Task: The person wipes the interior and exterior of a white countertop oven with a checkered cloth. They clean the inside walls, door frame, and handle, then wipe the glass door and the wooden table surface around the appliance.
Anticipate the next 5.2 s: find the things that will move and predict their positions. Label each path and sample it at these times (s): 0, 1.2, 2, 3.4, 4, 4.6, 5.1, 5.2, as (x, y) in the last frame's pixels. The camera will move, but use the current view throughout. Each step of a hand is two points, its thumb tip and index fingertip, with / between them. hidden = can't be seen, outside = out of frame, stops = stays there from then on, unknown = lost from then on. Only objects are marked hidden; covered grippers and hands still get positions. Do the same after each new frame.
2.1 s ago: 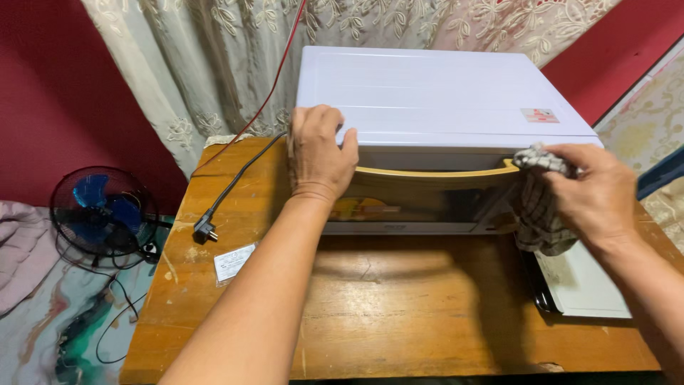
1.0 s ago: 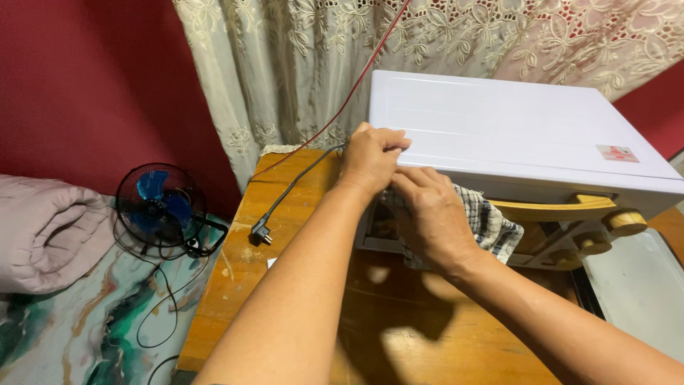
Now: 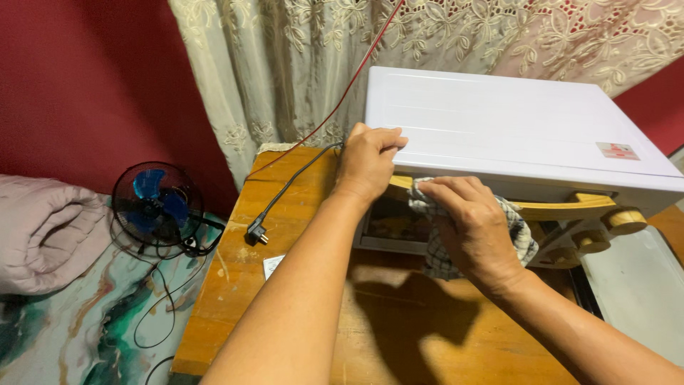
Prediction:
checkered cloth: (440, 237) (573, 243) (491, 224) (401, 237) (472, 235) (558, 243) (559, 251) (555, 244)
left hand: (396, 149)/(403, 141) (411, 148)/(409, 131) (384, 149)/(397, 136) stops
right hand: (438, 215)/(423, 186) (607, 226)/(596, 198) (425, 230)/(408, 189) (403, 212)/(381, 181) (500, 233)/(479, 198) (592, 234)/(579, 199) (604, 225)/(607, 205) (622, 206)/(611, 198)

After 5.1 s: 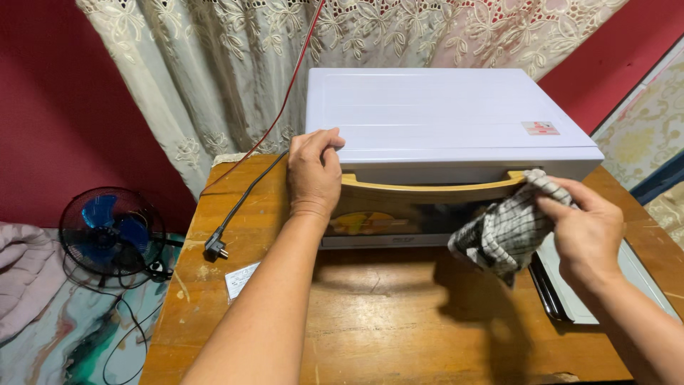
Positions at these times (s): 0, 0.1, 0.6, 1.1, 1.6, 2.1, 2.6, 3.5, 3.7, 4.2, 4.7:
checkered cloth: (508, 229) (505, 222) (499, 220) (506, 216) (472, 228) (524, 255) (505, 257) (498, 225) (492, 217) (491, 224) (464, 231)
right hand: (544, 198)/(544, 180) (558, 178)/(549, 171) (525, 168)/(516, 168) (538, 170)/(533, 169) (512, 182)/(501, 186) (554, 211)/(539, 220) (557, 229)/(553, 212) (582, 182)/(565, 189) (568, 170)/(550, 178) (518, 165)/(514, 172) (516, 167)/(506, 180)

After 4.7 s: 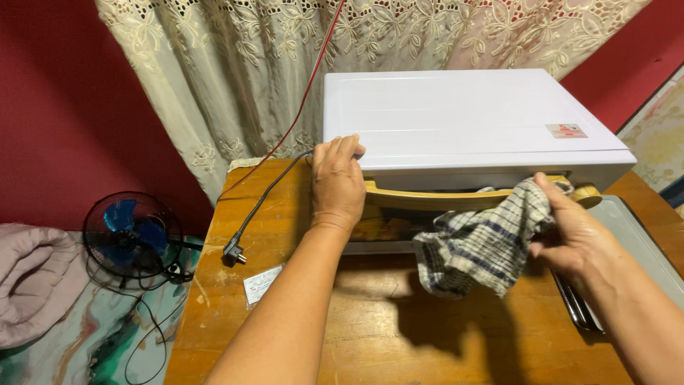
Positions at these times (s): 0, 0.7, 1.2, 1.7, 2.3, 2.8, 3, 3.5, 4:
checkered cloth: (486, 240) (488, 238) (442, 239) (350, 222) (511, 239) (554, 203) (542, 206) (524, 212) (513, 219)
left hand: (351, 161)/(360, 141) (351, 156)/(361, 139) (352, 159)/(362, 139) (351, 158)/(360, 141) (348, 158)/(359, 139) (346, 162)/(357, 141) (350, 162)/(360, 142) (349, 161)/(360, 140) (361, 150)/(371, 143)
right hand: (542, 174)/(532, 187) (544, 183)/(531, 186) (476, 194)/(467, 197) (362, 184)/(356, 189) (544, 185)/(542, 186) (589, 168)/(580, 176) (567, 171)/(561, 180) (560, 179)/(552, 191) (532, 179)/(523, 191)

